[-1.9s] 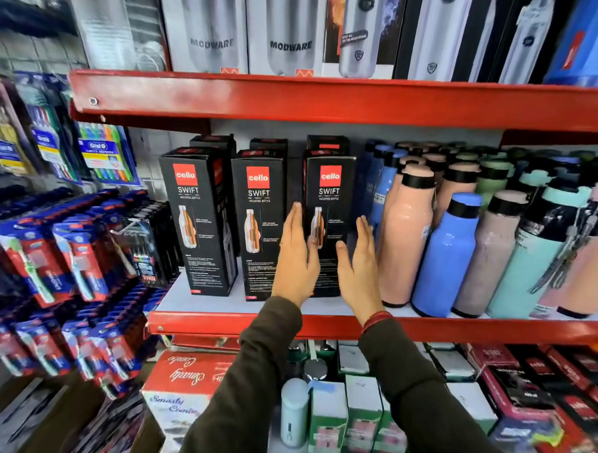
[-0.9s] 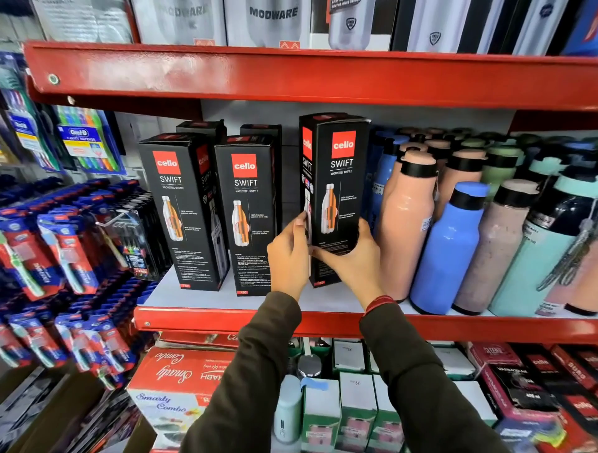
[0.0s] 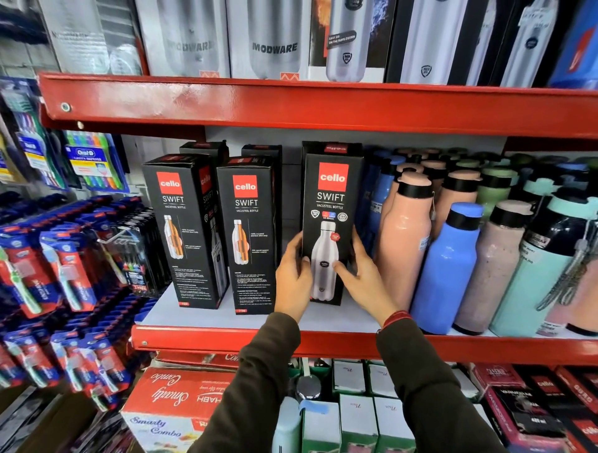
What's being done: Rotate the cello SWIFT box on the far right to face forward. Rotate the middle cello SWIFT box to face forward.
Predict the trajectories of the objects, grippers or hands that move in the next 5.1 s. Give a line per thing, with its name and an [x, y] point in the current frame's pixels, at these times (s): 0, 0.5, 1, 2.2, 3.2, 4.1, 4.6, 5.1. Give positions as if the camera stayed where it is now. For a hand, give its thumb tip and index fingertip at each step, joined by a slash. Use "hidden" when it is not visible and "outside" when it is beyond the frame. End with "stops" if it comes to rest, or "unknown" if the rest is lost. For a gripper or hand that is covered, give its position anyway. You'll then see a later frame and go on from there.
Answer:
black cello SWIFT bottle box: [250, 235] [250, 235] [250, 235] [254, 232] [261, 220] [258, 231] [257, 231] [244, 232]
left hand: [305, 261]/[306, 232] [303, 268]/[300, 243] [306, 267]/[298, 243] [234, 272]/[231, 260] [228, 265]/[233, 248] [234, 277]/[233, 261] [232, 277]/[230, 259] [177, 272]/[179, 251]
right hand: [335, 264]/[350, 226] [334, 270]/[345, 235] [333, 271]/[343, 238] [270, 277]/[275, 255] [245, 279]/[280, 237] [271, 277]/[280, 242] [267, 278]/[279, 249] [237, 269]/[230, 253]

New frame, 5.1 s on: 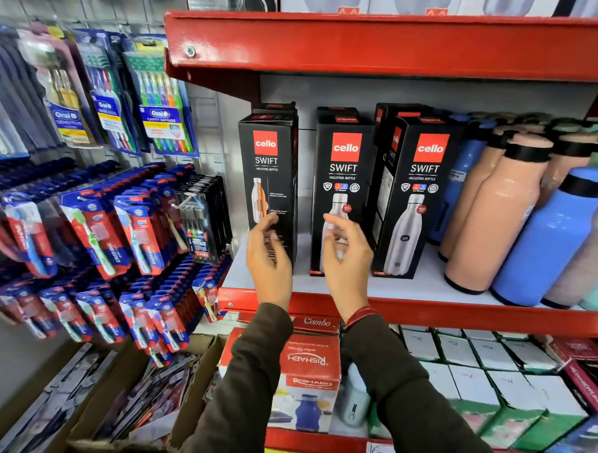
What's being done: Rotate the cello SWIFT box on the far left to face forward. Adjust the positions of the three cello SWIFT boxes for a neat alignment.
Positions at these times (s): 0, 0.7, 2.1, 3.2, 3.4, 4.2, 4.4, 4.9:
black cello SWIFT bottle box: [269, 190] [269, 193] [268, 198] [259, 203] stops
left hand: [272, 235]/[273, 215] [255, 230]/[253, 214] [248, 236]/[247, 217] [238, 247]/[235, 237] [237, 250]/[234, 239] [322, 234]/[307, 218] [317, 233]/[315, 229] [316, 243]/[312, 238]
right hand: [333, 234]/[326, 217] [278, 248]/[285, 223] [285, 242]/[294, 205] [284, 245]/[287, 223] [285, 246]/[288, 225] [349, 234]/[358, 224] [356, 236]/[359, 228] [361, 249]/[361, 238]

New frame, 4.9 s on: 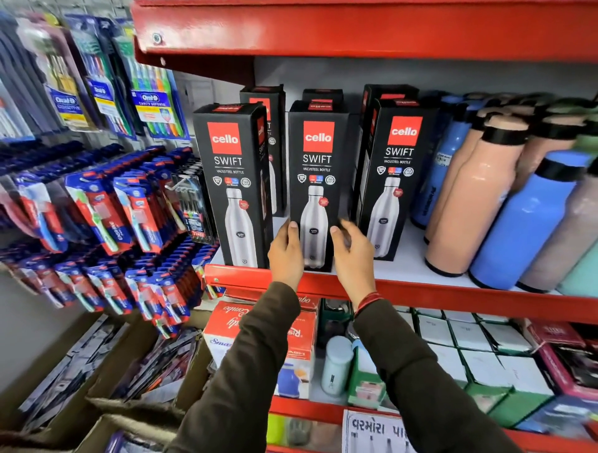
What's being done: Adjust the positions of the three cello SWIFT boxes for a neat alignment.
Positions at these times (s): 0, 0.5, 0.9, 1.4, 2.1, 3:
black cello SWIFT bottle box: [391, 180] [391, 180] [391, 180] [391, 180] [391, 183] [393, 194]
left hand: [292, 224]/[292, 219] [292, 233]/[291, 228] [295, 238]/[293, 229] [296, 238]/[286, 221] [371, 218]/[355, 208] [364, 238]/[360, 231]
right hand: [335, 229]/[338, 219] [339, 240]/[339, 228] [339, 244]/[343, 228] [346, 241]/[350, 223] [400, 221]/[409, 206] [409, 239]/[410, 227]

